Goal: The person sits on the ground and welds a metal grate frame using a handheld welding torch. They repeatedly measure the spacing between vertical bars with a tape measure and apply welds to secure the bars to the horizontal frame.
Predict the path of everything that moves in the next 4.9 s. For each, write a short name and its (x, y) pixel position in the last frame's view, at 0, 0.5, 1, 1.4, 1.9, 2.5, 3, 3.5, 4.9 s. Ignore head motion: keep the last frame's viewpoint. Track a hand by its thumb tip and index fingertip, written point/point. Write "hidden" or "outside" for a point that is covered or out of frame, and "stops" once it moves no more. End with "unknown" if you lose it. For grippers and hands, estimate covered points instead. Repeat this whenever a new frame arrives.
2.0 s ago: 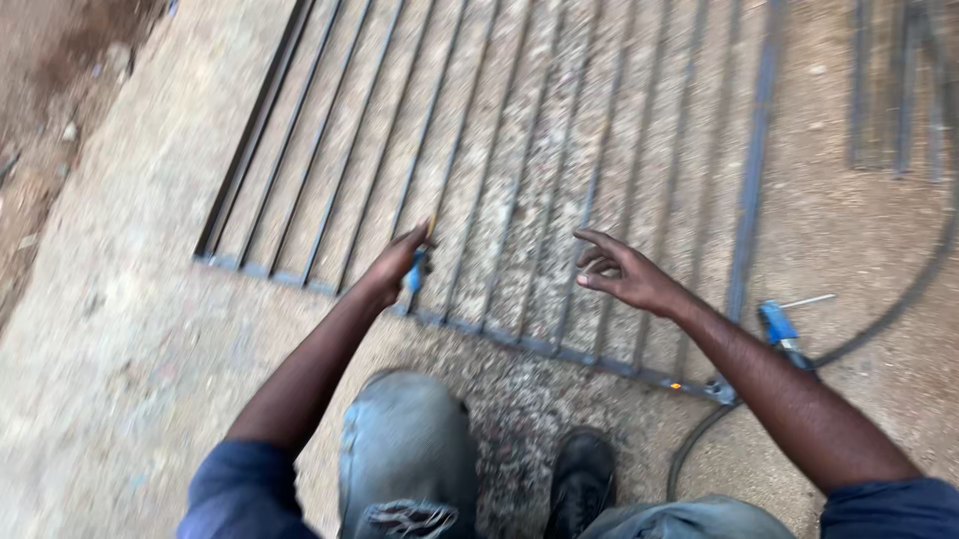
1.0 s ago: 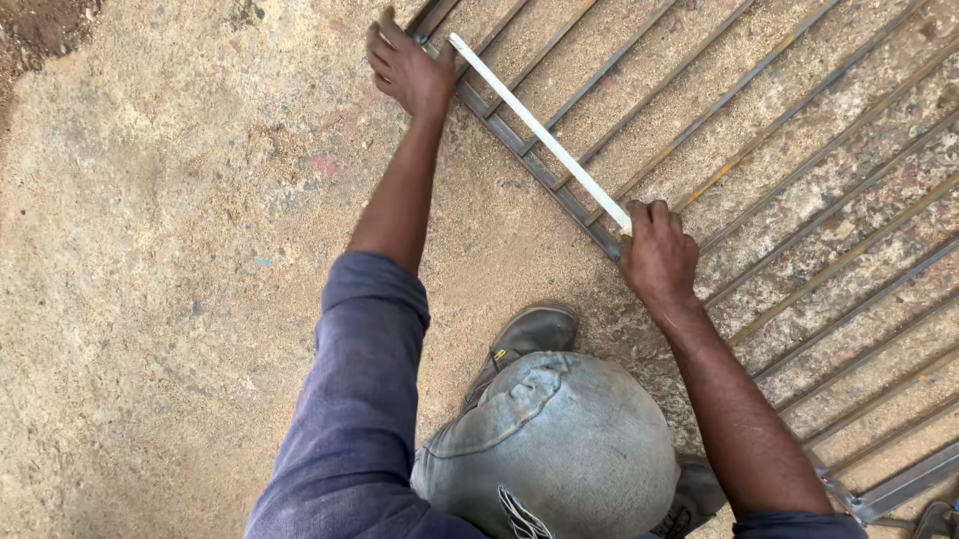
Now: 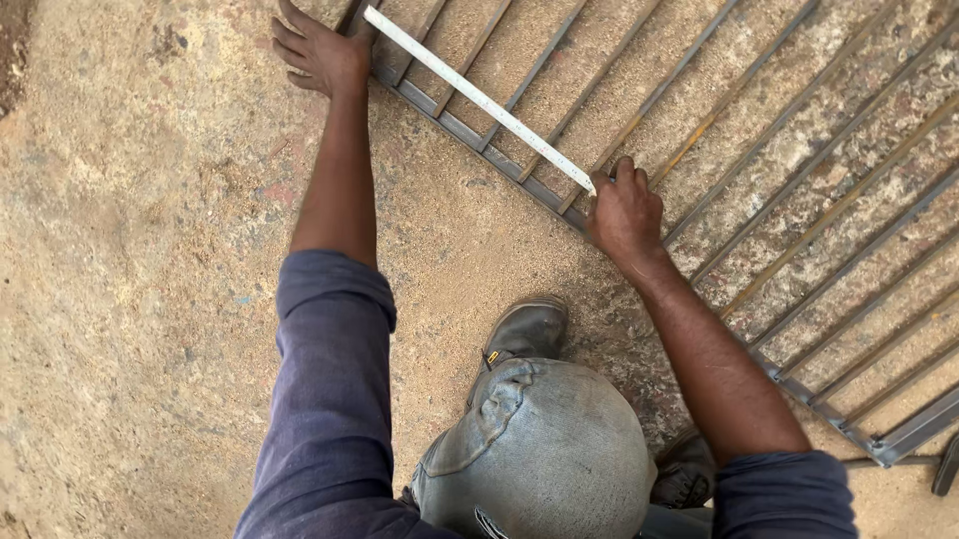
blue and white tape measure: (595, 187) (744, 277) (742, 282) (736, 274) (734, 273) (735, 274) (738, 273) (795, 285) (821, 346)
left hand: (377, 31)/outside (500, 143)/(487, 137) (500, 140)/(490, 141) (501, 140)/(492, 140) (500, 139)/(489, 141) (525, 150)/(502, 122) (541, 170)/(531, 169) (551, 176)/(538, 163) (587, 213)/(572, 211)
right hand: (596, 212)/(601, 180) (746, 294)/(737, 262) (752, 302)/(743, 267) (745, 296)/(733, 265) (746, 297)/(734, 265) (745, 296)/(734, 262) (742, 293)/(735, 263) (792, 299)/(784, 271) (821, 366)/(815, 334)

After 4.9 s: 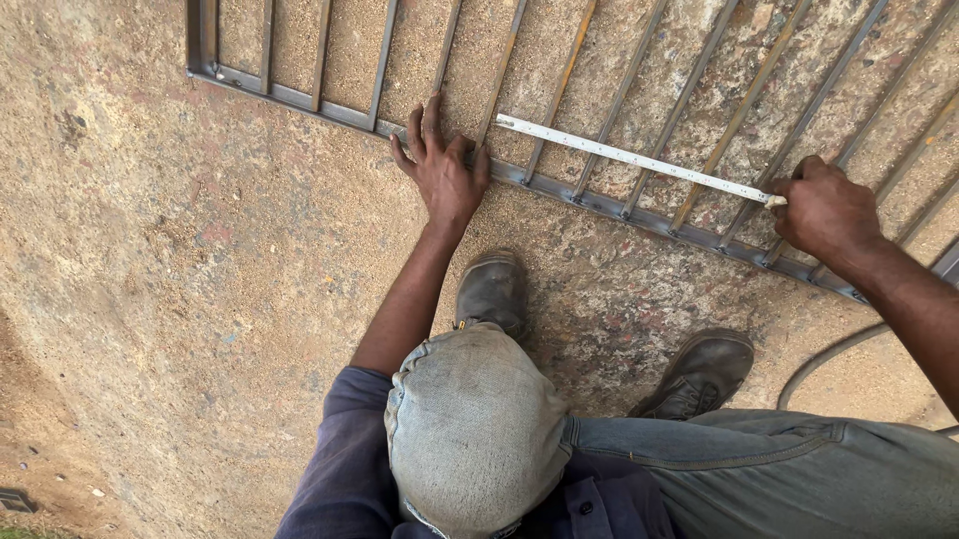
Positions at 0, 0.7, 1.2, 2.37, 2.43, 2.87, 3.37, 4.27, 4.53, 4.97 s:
blue and white tape measure: (776, 201) (766, 200) (769, 201) (657, 277) stops
welding electrode holder with cable: hidden hidden hidden outside outside (859, 220) (633, 109) (358, 134) (340, 134) (339, 134)
left hand: (483, 152)/(469, 156) (482, 148)/(469, 155) (484, 150)/(468, 155) (337, 38)/(345, 25) (343, 46)/(347, 26) (371, 55)/(358, 23) (343, 42)/outside (340, 63)/(347, 25) (344, 58)/(348, 14) (347, 59)/(354, 12)
right hand: (782, 222)/(767, 190) (773, 223)/(759, 193) (777, 223)/(761, 192) (924, 267)/outside unknown

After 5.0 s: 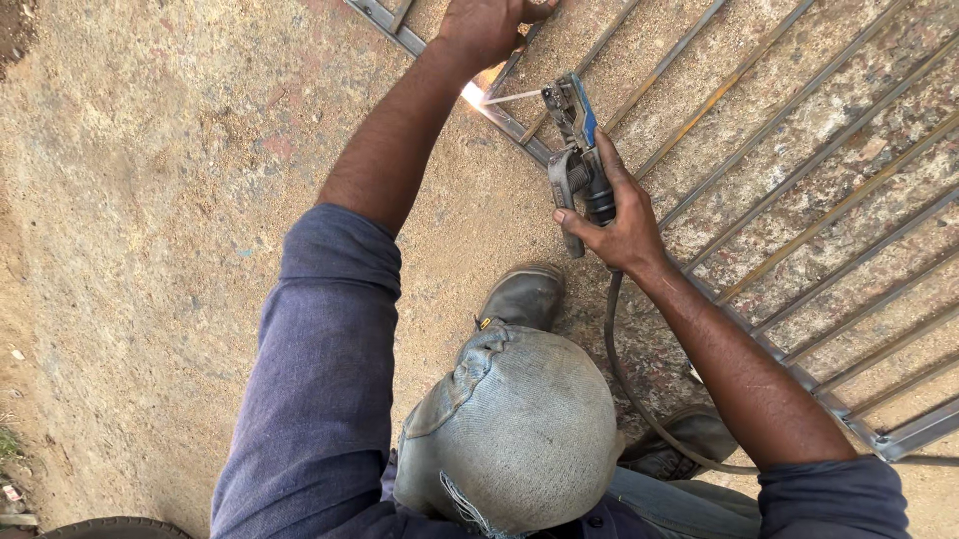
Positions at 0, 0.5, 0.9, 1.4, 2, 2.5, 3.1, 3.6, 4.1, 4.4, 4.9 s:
welding electrode holder with cable: (581, 162) (592, 166) (593, 171) (589, 171) (662, 187) (645, 194) (642, 193) (642, 197) (634, 194) (645, 196) (692, 230)
left hand: (522, 45)/(554, 7) (526, 43)/(553, 12) (527, 46)/(556, 15) (525, 39)/(547, 22) (565, 91)/(545, 5) (568, 99)/(556, 2) (570, 99)/outside (568, 102)/(563, 1) (559, 100)/(550, 1) (559, 102)/(546, 7) (614, 137)/(579, 103)
right hand: (557, 218)/(604, 125) (566, 212)/(614, 133) (569, 212)/(616, 137) (566, 211)/(609, 135) (644, 226)/(686, 152) (624, 232)/(665, 157) (617, 238)/(659, 158) (618, 240)/(660, 163) (611, 237)/(651, 163) (621, 238)/(664, 164) (668, 268)/(714, 194)

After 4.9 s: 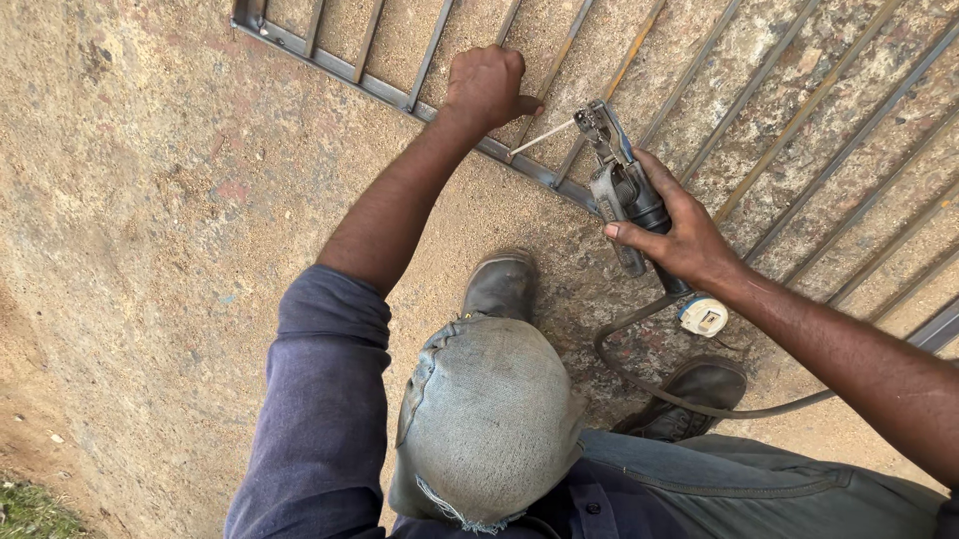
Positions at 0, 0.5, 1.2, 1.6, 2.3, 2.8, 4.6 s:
welding electrode holder with cable: (625, 192) (622, 195) (623, 195) (620, 195) (623, 198) (624, 199) outside
left hand: (541, 114)/(499, 89) (543, 115)/(504, 78) (543, 113)/(499, 83) (544, 112)/(507, 75) (544, 115)/(504, 75) (544, 113)/(504, 69) (671, 185)/(640, 147)
right hand: (608, 235)/(640, 151) (608, 235)/(636, 157) (608, 239)/(638, 157) (603, 237)/(632, 154) (609, 235)/(636, 158) (607, 235)/(636, 158) (915, 325)/(958, 322)

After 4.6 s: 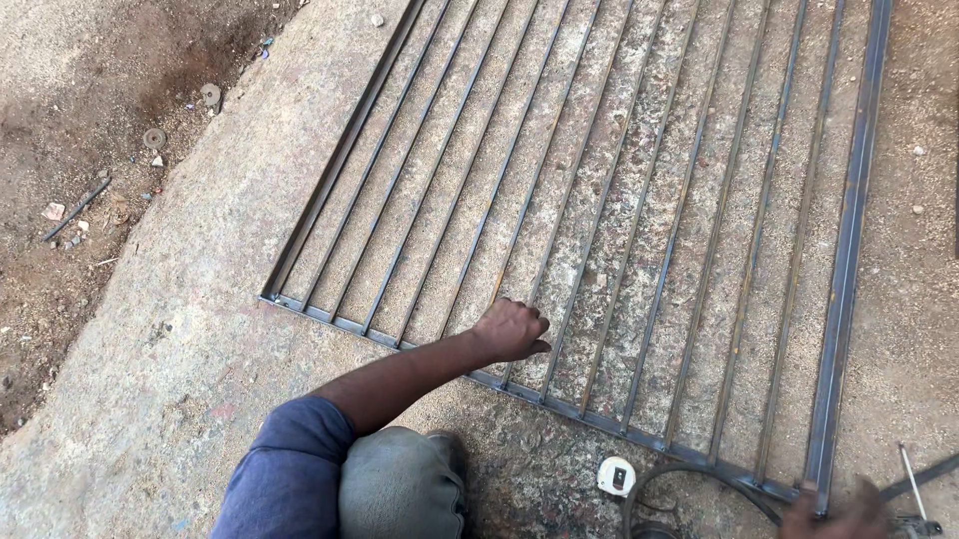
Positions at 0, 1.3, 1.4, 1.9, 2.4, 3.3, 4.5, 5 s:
blue and white tape measure: (616, 476) (504, 300) (484, 308) (514, 298) (523, 304) (536, 311) (552, 304) (554, 305)
left hand: (550, 353)/(529, 332) (477, 309)/(472, 290) (453, 312)/(446, 297) (373, 271)/(364, 268) (383, 272)/(377, 274) (384, 272)/(380, 277) (400, 248)/(401, 248) (406, 248)/(404, 248)
right hand: (808, 482)/(847, 477) (486, 306)/(487, 289) (467, 313)/(466, 292) (503, 299)/(494, 286) (507, 306)/(501, 289) (515, 309)/(507, 293) (522, 300)/(516, 282) (526, 299)/(517, 280)

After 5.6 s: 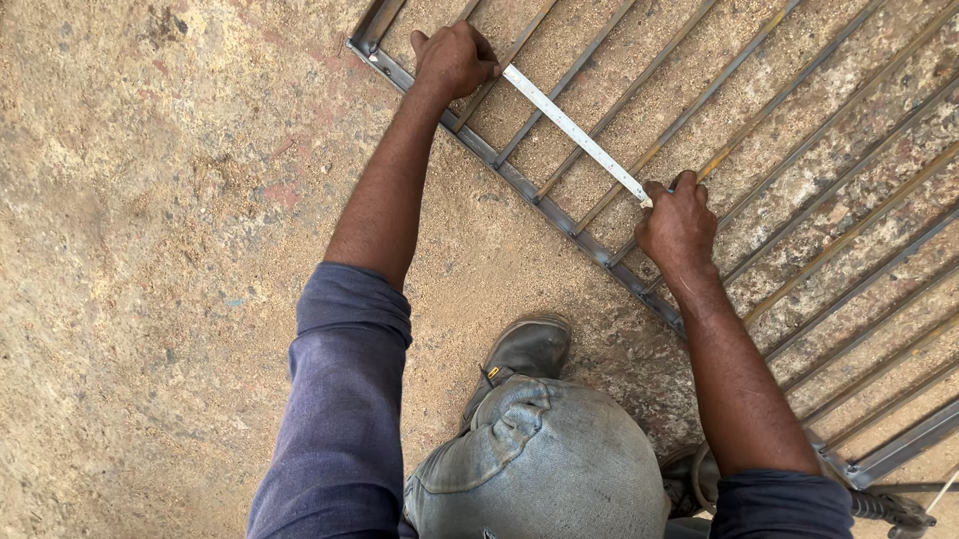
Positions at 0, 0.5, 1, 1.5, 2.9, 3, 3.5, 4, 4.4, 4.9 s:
blue and white tape measure: (649, 202) (558, 250) (597, 355) stops
welding electrode holder with cable: (893, 512) (893, 512) (893, 512) (847, 530) (568, 208) (561, 208) (557, 219) stops
left hand: (496, 69)/(489, 66) (462, 47)/(452, 41) (458, 34)/(441, 24) (517, 102)/(501, 94) (508, 74)/(497, 61) (507, 74)/(497, 61) (510, 87)/(491, 52) (511, 89)/(493, 57) (506, 88)/(487, 46) (510, 81)/(489, 46)
right hand: (653, 223)/(647, 189) (607, 276)/(577, 244) outside outside/(827, 523) (550, 287)/(607, 198) (545, 291)/(602, 197) (540, 296)/(596, 211) (543, 298)/(597, 212) (546, 301)/(602, 210) (553, 300)/(604, 209)

